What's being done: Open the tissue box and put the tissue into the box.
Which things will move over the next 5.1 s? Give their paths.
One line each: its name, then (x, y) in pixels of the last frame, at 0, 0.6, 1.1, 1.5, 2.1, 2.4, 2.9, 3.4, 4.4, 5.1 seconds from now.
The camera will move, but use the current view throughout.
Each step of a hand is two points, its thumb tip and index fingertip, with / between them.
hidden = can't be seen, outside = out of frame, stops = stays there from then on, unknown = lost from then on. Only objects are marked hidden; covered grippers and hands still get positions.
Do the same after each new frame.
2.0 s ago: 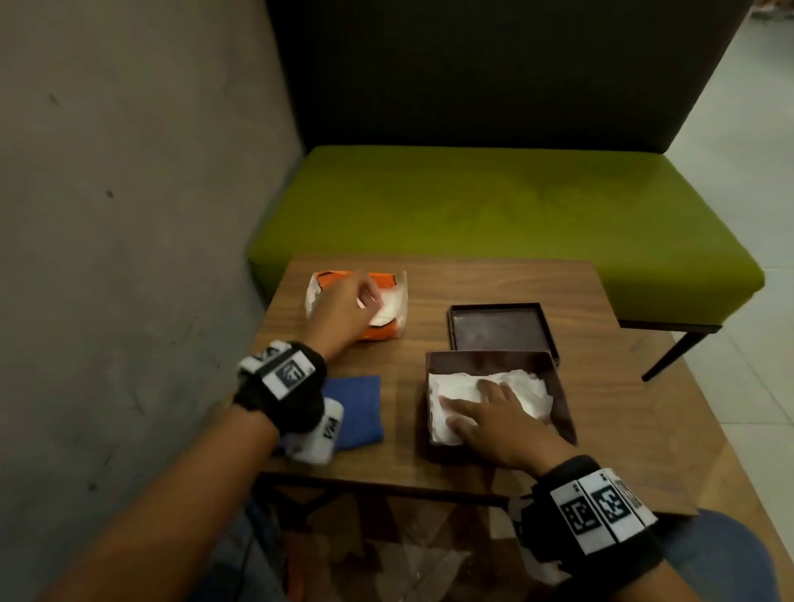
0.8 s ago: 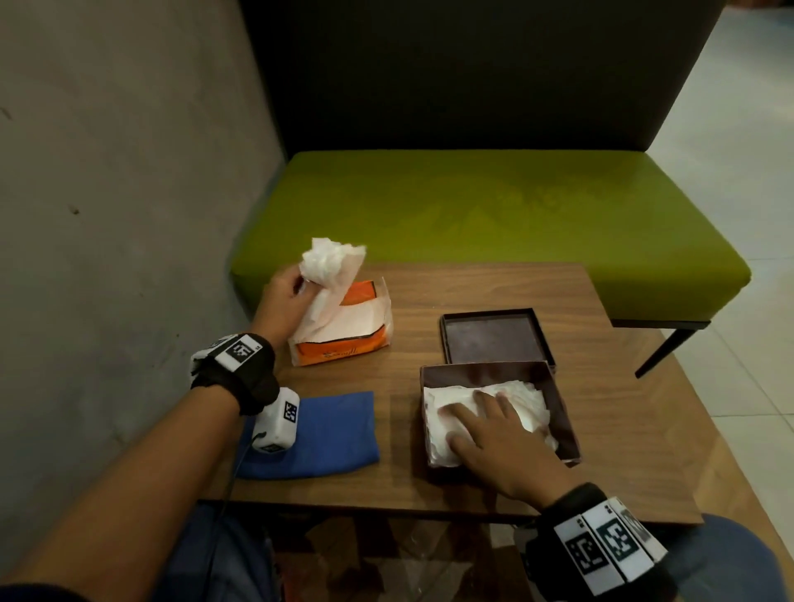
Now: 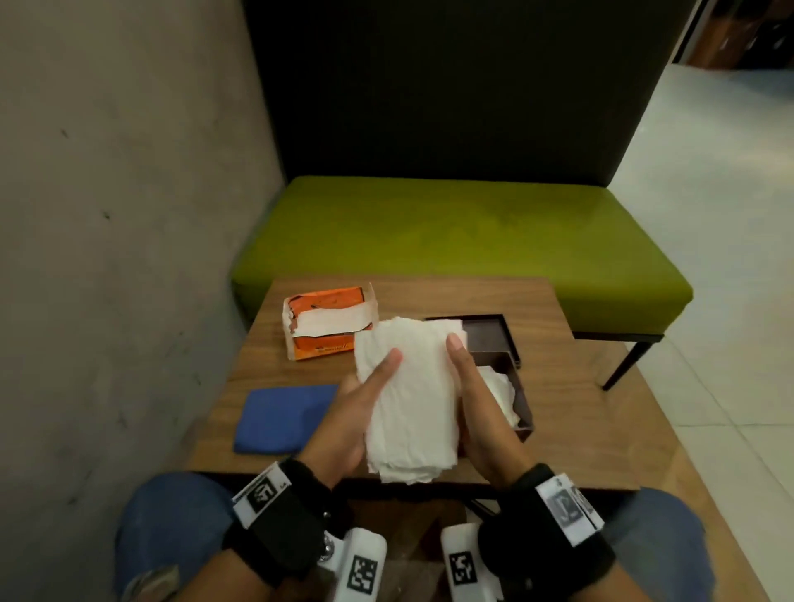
stack of white tissues: (411, 397) (406, 435) (406, 386) (438, 380) (455, 393) (443, 394) (464, 383) stops
stack of white tissues: (331, 321) (331, 321) (331, 321) (331, 321) (331, 321) (331, 321) (331, 321) (342, 322) (319, 285) (398, 424)
left hand: (405, 357)/(411, 348) (437, 418)/(434, 381) (370, 352)/(391, 349) (399, 380)/(394, 343) (437, 378)/(436, 358) (431, 392)/(420, 379) (338, 311)/(346, 302) (349, 334)/(347, 313) (314, 281)/(319, 273) (384, 409)/(386, 398)
right hand: (438, 336)/(408, 349) (429, 362)/(427, 359) (432, 363)/(423, 348) (467, 361)/(466, 346) (475, 396)/(482, 355) (460, 405)/(447, 380) (422, 408)/(421, 385) (420, 408)/(419, 383) (414, 374)/(422, 364) (442, 408)/(435, 398)

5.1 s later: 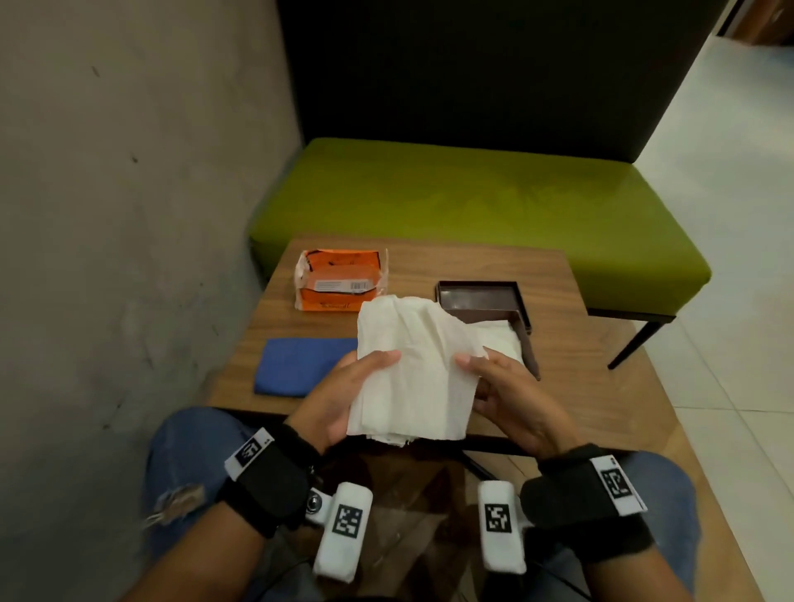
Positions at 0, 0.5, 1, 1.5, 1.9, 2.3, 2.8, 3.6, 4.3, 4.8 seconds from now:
stack of white tissues: (413, 369) (415, 372) (413, 376) (420, 388) (424, 402) (423, 403) (421, 396) (432, 389) (452, 356) (478, 317)
left hand: (400, 355)/(401, 347) (402, 356)/(404, 343) (384, 350)/(408, 344) (399, 336)/(434, 349) (395, 339)/(435, 353) (398, 341)/(435, 354) (422, 366)/(430, 364) (408, 408)/(433, 360) (420, 346)/(406, 315) (435, 323)/(438, 305)
right hand: (455, 357)/(448, 350) (438, 335)/(457, 317) (445, 345)/(437, 323) (433, 351)/(419, 322) (413, 367)/(412, 361) (420, 384)/(416, 377) (422, 354)/(439, 302) (438, 417)/(425, 397) (453, 392)/(466, 325) (513, 324)/(506, 316)

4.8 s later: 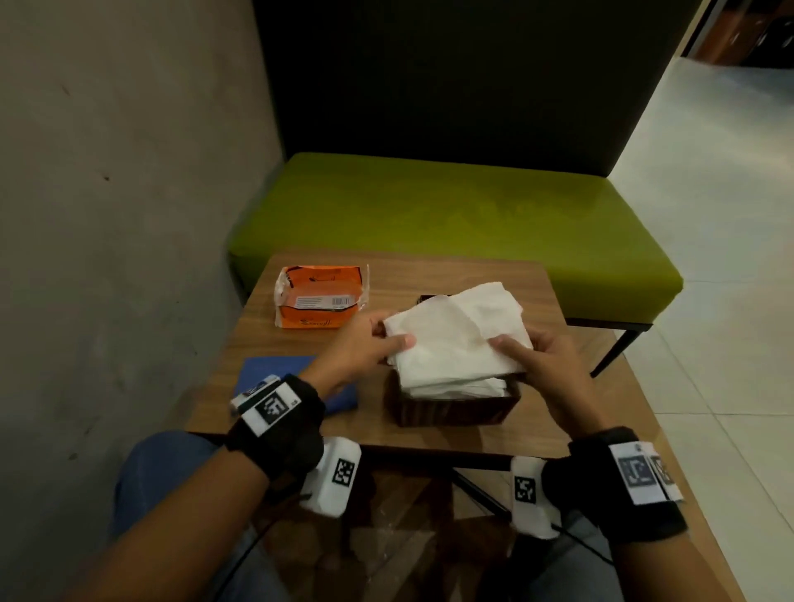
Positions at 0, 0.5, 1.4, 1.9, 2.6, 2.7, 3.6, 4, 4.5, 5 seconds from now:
stack of white tissues: (457, 335) (454, 363) (480, 366) (480, 366) (480, 366) (480, 366) hidden hidden hidden hidden
brown woven tissue box: (455, 400) (455, 400) (455, 400) (455, 400) (455, 400) (455, 400) (455, 400) (455, 400) (447, 355) (449, 354)
dark brown box lid: (464, 314) (464, 314) (464, 314) (458, 313) (463, 301) (474, 327) (455, 359) (445, 362) (445, 350) hidden
left hand: (414, 341)/(417, 322) (418, 343)/(419, 324) (407, 306)/(418, 298) (416, 337)/(427, 334) (403, 257)/(410, 274) (416, 285)/(415, 313) (426, 318)/(422, 322) (428, 319)/(424, 328) (414, 286)/(394, 304) (407, 382)/(392, 338)
right hand: (492, 340)/(485, 332) (493, 372)/(512, 337) (463, 381)/(467, 342) (439, 404)/(435, 363) (548, 317)/(531, 313) (554, 324)/(529, 322) (488, 341)/(507, 324) (463, 340)/(478, 317) (485, 308)/(475, 333) (464, 394)/(516, 326)

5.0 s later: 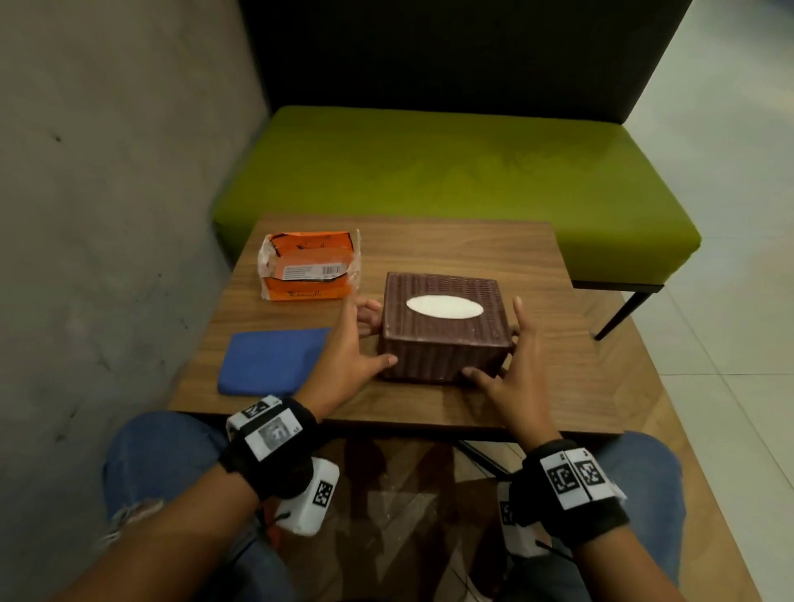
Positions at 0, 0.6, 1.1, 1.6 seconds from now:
left hand: (399, 358)/(382, 312) (441, 324)/(443, 312) (443, 305)/(442, 303) (405, 317)/(383, 269)
right hand: (462, 368)/(518, 294) (416, 334)/(467, 277) (416, 335)/(472, 276) (448, 345)/(498, 290)

